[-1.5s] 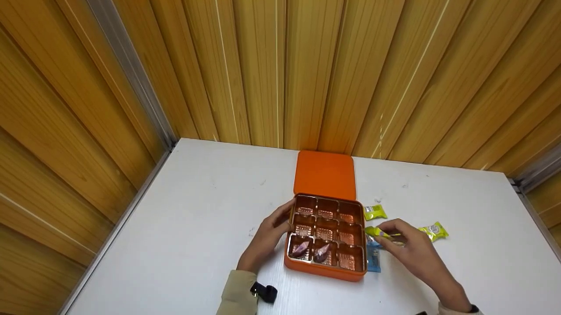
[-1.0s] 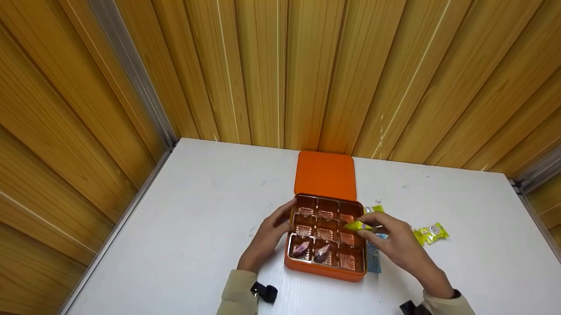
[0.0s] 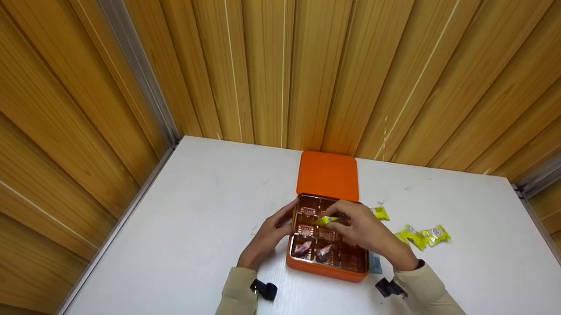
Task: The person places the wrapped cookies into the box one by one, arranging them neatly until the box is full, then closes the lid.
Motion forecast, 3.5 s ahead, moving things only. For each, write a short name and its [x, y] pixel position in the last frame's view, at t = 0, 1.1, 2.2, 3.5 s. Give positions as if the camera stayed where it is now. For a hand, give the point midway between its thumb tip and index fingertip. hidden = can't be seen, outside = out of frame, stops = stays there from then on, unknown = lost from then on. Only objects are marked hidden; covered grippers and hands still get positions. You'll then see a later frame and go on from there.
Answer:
yellow-green wrapped cookie: [326, 220] [310, 221] [306, 224] [306, 225]
right hand: [331, 224] [314, 225] [309, 229] [318, 220]

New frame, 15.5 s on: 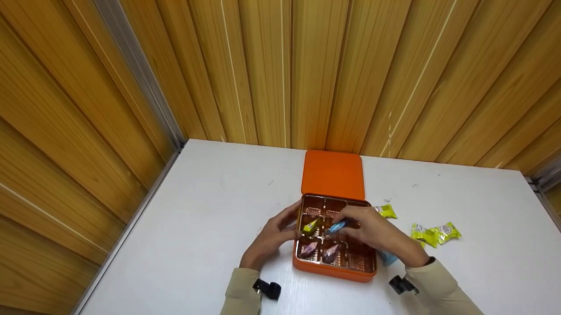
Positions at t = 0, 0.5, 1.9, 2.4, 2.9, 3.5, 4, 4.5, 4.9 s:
right hand: [341, 231] [341, 231] [339, 232] [347, 230] [361, 227] [375, 226] [382, 231] [386, 238] [388, 241]

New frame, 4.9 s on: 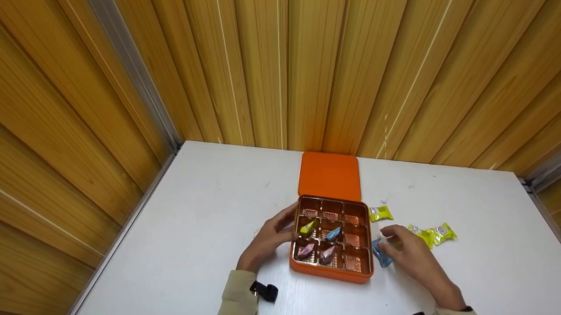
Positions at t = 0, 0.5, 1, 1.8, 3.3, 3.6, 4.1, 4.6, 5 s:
blue wrapped cookie: [382, 253] [382, 252] [383, 251] [388, 246] [389, 243] [389, 243] [390, 238] stops

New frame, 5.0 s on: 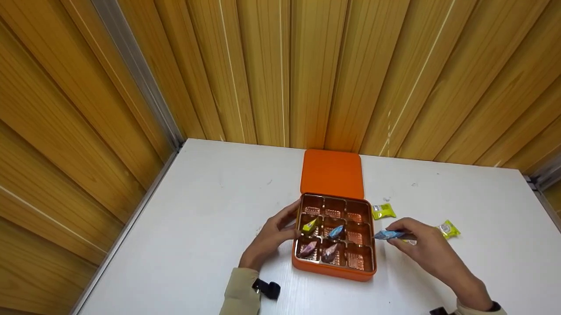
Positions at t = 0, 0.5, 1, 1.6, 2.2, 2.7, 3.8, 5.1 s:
blue wrapped cookie: [389, 234] [378, 239] [368, 245] [362, 252] [361, 254] [359, 255] [356, 260] [358, 260]
right hand: [394, 241] [382, 245] [374, 252] [368, 258] [366, 259] [364, 261] [365, 259] [402, 239]

